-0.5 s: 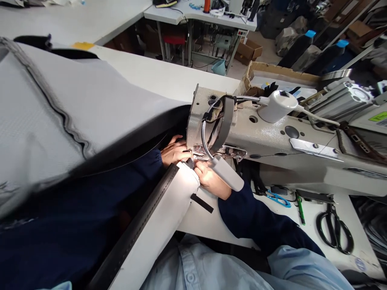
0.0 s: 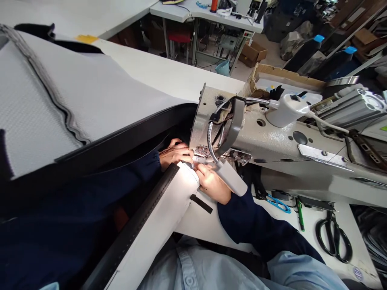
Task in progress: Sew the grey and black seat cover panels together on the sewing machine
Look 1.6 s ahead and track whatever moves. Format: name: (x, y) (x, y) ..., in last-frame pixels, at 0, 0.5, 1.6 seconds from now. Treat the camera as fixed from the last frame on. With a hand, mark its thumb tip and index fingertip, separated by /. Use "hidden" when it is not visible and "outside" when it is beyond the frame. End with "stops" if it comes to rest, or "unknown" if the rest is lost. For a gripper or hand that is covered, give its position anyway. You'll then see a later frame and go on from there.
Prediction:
large grey and black seat cover: (97, 125) (96, 125) (102, 133)
left hand: (188, 164)/(190, 165) (188, 159)/(192, 160) (190, 149)/(193, 153)

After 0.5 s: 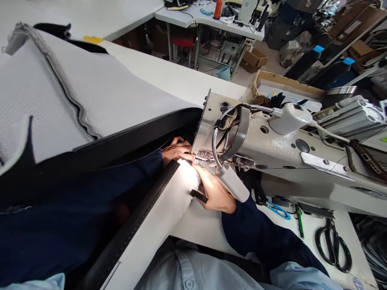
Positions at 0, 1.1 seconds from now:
large grey and black seat cover: (100, 125) (106, 133)
left hand: (190, 162)/(193, 163) (191, 152)/(194, 156)
right hand: (193, 193)/(189, 167) (185, 185)/(187, 165)

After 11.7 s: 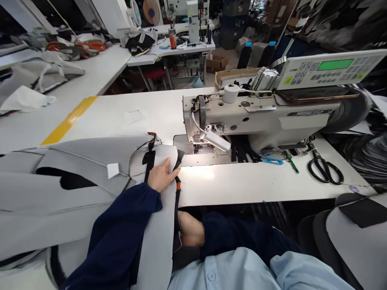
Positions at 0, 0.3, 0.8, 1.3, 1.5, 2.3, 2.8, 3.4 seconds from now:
large grey and black seat cover: (82, 193) (82, 187) (82, 187) (93, 179) (99, 174) (106, 170) (121, 157) (122, 158)
long grey and black fabric panel: (160, 217) (157, 221) (156, 219) (159, 219) (166, 216) (169, 216) (186, 207) (184, 209)
left hand: (176, 167)/(170, 158) (170, 169)/(170, 165) (167, 151)/(170, 152) (174, 150)/(173, 153) (179, 151)/(175, 153) (184, 147)/(179, 153) unknown
right hand: (162, 210)/(162, 210) (185, 183)/(179, 177) (177, 186)/(174, 169) (175, 170)/(174, 172) (181, 170)/(178, 165) (189, 174)/(181, 166) (200, 168)/(195, 168) (196, 171)/(190, 169)

